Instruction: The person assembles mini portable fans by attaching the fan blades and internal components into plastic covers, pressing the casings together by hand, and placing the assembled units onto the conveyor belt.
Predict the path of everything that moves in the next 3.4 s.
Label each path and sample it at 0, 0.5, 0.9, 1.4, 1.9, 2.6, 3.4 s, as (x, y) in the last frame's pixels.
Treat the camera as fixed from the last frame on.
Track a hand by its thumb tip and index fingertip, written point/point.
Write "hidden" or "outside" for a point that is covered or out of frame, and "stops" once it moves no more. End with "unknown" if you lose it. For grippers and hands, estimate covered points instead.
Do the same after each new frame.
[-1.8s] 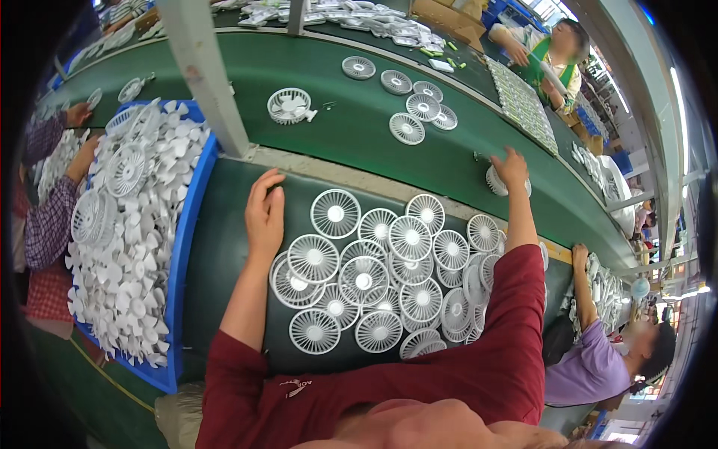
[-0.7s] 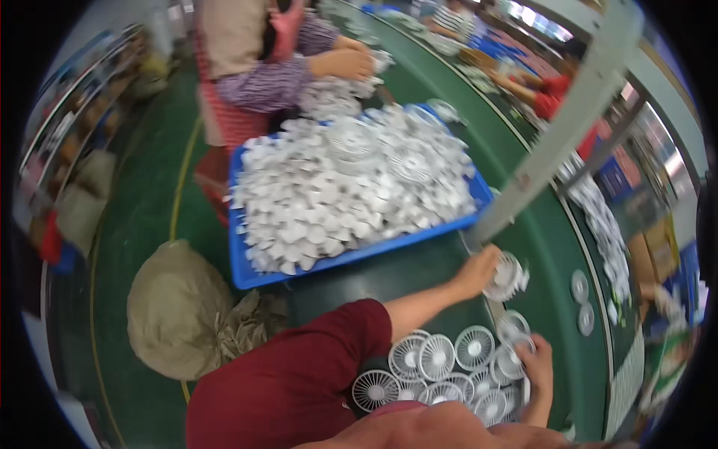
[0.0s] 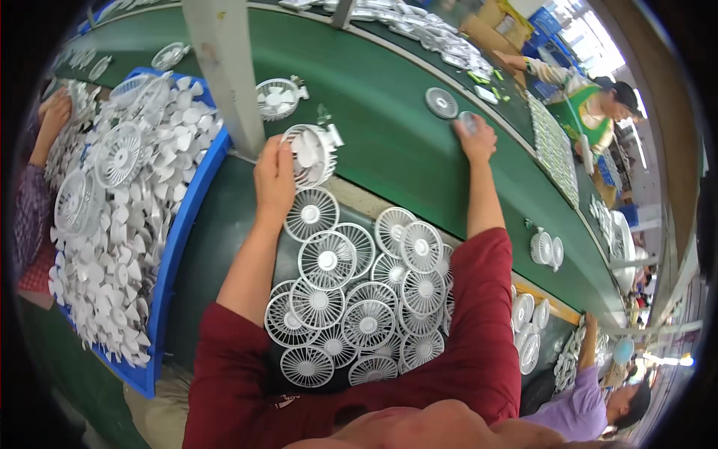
white fan housing with blades: (309, 155) (329, 142) (345, 127) (300, 229) (370, 216) (322, 193) (587, 316)
white fan housing with blades: (276, 99) (276, 99) (317, 98) (274, 186) (262, 198) (262, 198) (276, 188)
round white fan grille: (468, 123) (450, 124) (412, 236) (382, 274) (399, 200) (331, 194) (590, 316)
round white fan grille: (441, 103) (451, 126) (320, 414) hidden hidden hidden hidden
left hand: (298, 141)/(303, 136) (303, 139)/(293, 119) (329, 126)/(328, 125) (290, 212)/(293, 191) (349, 166)/(377, 166) (321, 173)/(325, 143) (270, 168)/(272, 148)
right hand: (468, 123)/(488, 114) (434, 133)/(447, 117) (415, 247)/(416, 212) (394, 274)/(385, 246) (417, 188)/(417, 152) (341, 236)/(345, 148) (451, 215)/(463, 193)

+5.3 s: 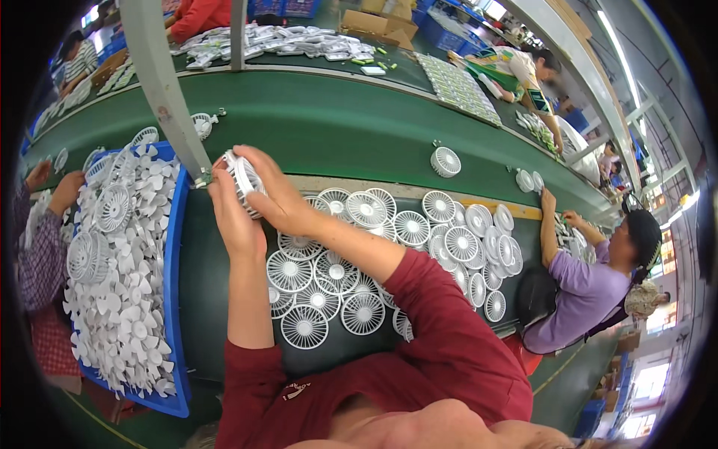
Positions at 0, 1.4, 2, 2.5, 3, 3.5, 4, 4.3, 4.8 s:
white fan housing with blades: (239, 185) (455, 156) stops
white fan housing with blades: (200, 126) (233, 126) (270, 162) (243, 188) (224, 182) (394, 131) stops
round white fan grille: (249, 180) (456, 154) stops
round white fan grille: hidden (317, 214) (326, 151) (233, 190) (218, 183) (395, 130) stops
round white fan grille: hidden hidden hidden (349, 173) (349, 173) (359, 173) (329, 219) (348, 192) (336, 181)
left hand: (217, 172)/(232, 158) (226, 125)/(225, 111) (250, 153)/(262, 146) (238, 164)/(256, 153) (226, 165)/(241, 161) (314, 216)/(312, 195) (295, 207)/(295, 200) (281, 195)/(284, 187) (266, 221)/(259, 202)
right hand: (243, 205)/(238, 153) (313, 263)/(287, 236) (305, 155)/(297, 144) (264, 210)/(256, 154) (250, 186)/(246, 152) (353, 174)/(359, 145) (325, 232)/(317, 206) (341, 189)/(331, 182) (326, 183)/(323, 177)

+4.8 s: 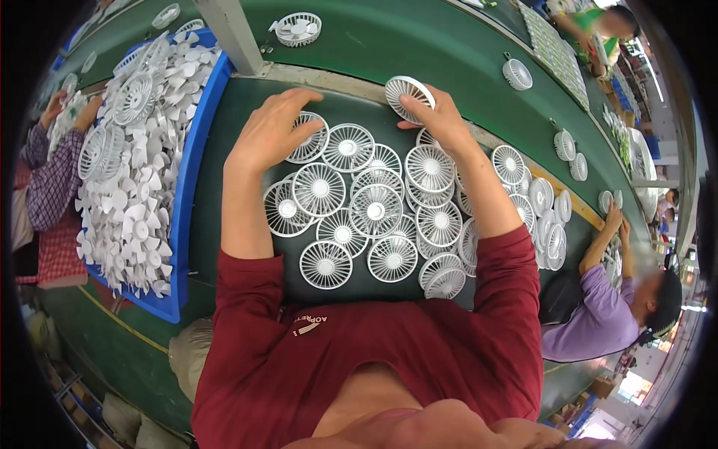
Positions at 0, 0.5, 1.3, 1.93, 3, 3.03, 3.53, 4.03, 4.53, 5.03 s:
white fan housing with blades: (297, 29) (297, 29) (331, 53) (311, 88) (447, 115) stops
white fan housing with blades: hidden hidden (80, 100) (80, 100) (80, 100) (80, 100) (80, 100) (80, 100) (80, 100) (269, 9)
round white fan grille: (409, 99) (406, 91) (400, 86) (345, 79) (449, 114) stops
round white fan grille: hidden hidden hidden hidden (312, 142) (312, 142) (312, 139) (343, 89) (358, 94) (307, 19)
left hand: (316, 122)/(314, 99) (316, 73)/(310, 54) (328, 40)/(320, 36) (328, 60)/(338, 42) (313, 76)/(314, 72) (314, 74)/(315, 69) (306, 67)/(313, 63) (296, 70)/(305, 66) (295, 75)/(302, 71) (293, 76)/(301, 71)
right hand: (398, 98)/(396, 90) (400, 90)/(404, 72) (395, 111)/(399, 58) (351, 106)/(358, 43) (331, 170)/(311, 130) (331, 169)/(314, 131) (330, 149)/(313, 109) (362, 95)/(358, 83) (357, 113)/(363, 86) (294, 36)/(299, 5)

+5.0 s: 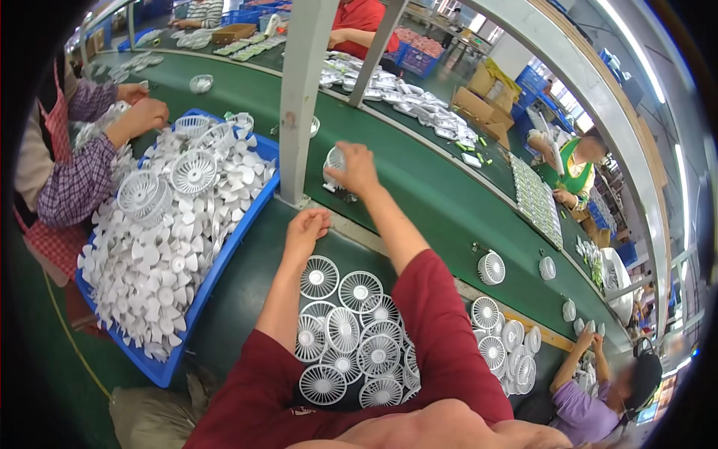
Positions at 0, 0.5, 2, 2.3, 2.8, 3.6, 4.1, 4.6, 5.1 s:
white fan housing with blades: (335, 174) (339, 198) (438, 246) (389, 239) (289, 239) (296, 222) (440, 244) (468, 261) (468, 261)
round white fan grille: (335, 164) (340, 190) (395, 220) (357, 229) (348, 214) (323, 217) (444, 243) (470, 261) (470, 261)
round white fan grille: hidden hidden hidden hidden hidden hidden (357, 290) (360, 293) (426, 172)
left hand: (316, 216)/(322, 213) (309, 206)/(308, 189) (318, 197)/(346, 189) (310, 204)/(326, 185) (361, 222)/(343, 194) (333, 214)/(329, 203) (347, 242)/(345, 237) (339, 234)/(341, 229) (340, 239)/(340, 234)
right hand: (322, 176)/(332, 148) (322, 191)/(326, 172) (346, 224)/(367, 176) (316, 251)/(337, 187) (379, 217)/(363, 202) (343, 225)/(346, 196) (433, 245)/(444, 225) (356, 294)/(356, 262) (417, 174)/(427, 174)

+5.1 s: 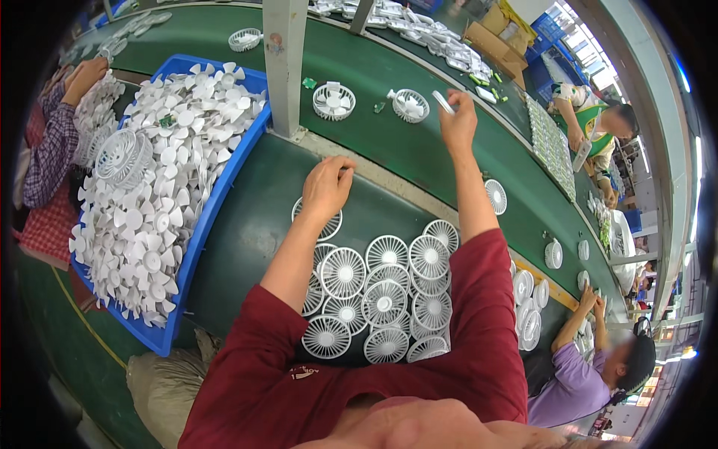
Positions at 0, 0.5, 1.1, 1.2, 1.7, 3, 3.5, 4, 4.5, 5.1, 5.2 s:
white fan housing with blades: (409, 106) (413, 108) (322, 176) (315, 189) (314, 196) (491, 195) (549, 250) stops
white fan housing with blades: (333, 101) (333, 101) (333, 101) (333, 101) (333, 101) (333, 101) (426, 149) (391, 158) (373, 202) (382, 192) (420, 179)
round white fan grille: (444, 102) (418, 105) (344, 168) (343, 176) (348, 178) (493, 194) (552, 250) stops
round white fan grille: hidden hidden hidden hidden hidden (427, 253) (426, 253) (446, 233) (386, 198) (388, 190) (427, 177)
left hand: (347, 172)/(347, 167) (348, 173)/(348, 166) (328, 140)/(346, 125) (332, 137)/(352, 125) (358, 149)/(365, 131) (388, 178)/(381, 153) (416, 140)/(406, 131) (365, 133)/(379, 132) (355, 153)/(384, 152) (367, 168)/(367, 149) (387, 180)/(377, 155)
right hand: (434, 104)/(445, 104) (402, 118)/(416, 96) (338, 191)/(352, 126) (345, 198)/(360, 126) (371, 172)/(373, 123) (469, 194)/(489, 169) (411, 257)/(421, 224) (424, 245)/(444, 194) (361, 215)/(392, 153) (378, 174)/(383, 146) (414, 172)/(428, 148)

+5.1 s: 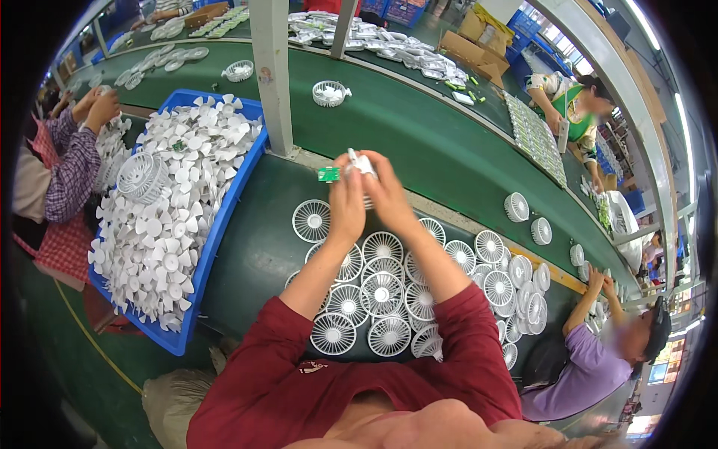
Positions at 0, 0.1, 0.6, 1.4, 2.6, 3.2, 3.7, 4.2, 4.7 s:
white fan housing with blades: (361, 180) (398, 173) (530, 215) stops
white fan housing with blades: (329, 93) (329, 93) (356, 95) (393, 173) (362, 194) (419, 164) (432, 168) stops
white slotted fan housing: (138, 175) (138, 175) (138, 175) (138, 175) (138, 175) (138, 175) (129, 162) (111, 153) (97, 153)
round white fan grille: (368, 180) (405, 172) (531, 214) stops
round white fan grille: hidden (427, 235) (424, 235) (436, 216) (379, 188) (422, 163) (434, 167) stops
left hand: (356, 172)/(356, 158) (376, 183)/(366, 163) (345, 116)/(336, 101) (360, 151)/(361, 149) (365, 189)/(354, 162) (217, 155)/(188, 125) (140, 159)/(110, 149) (129, 155)/(97, 134) (115, 147)/(78, 151)
right hand: (366, 178)/(369, 154) (400, 175)/(411, 153) (408, 252)/(421, 221) (442, 213)/(450, 212) (381, 196)/(375, 163) (406, 176)/(418, 151) (392, 185)/(393, 168) stops

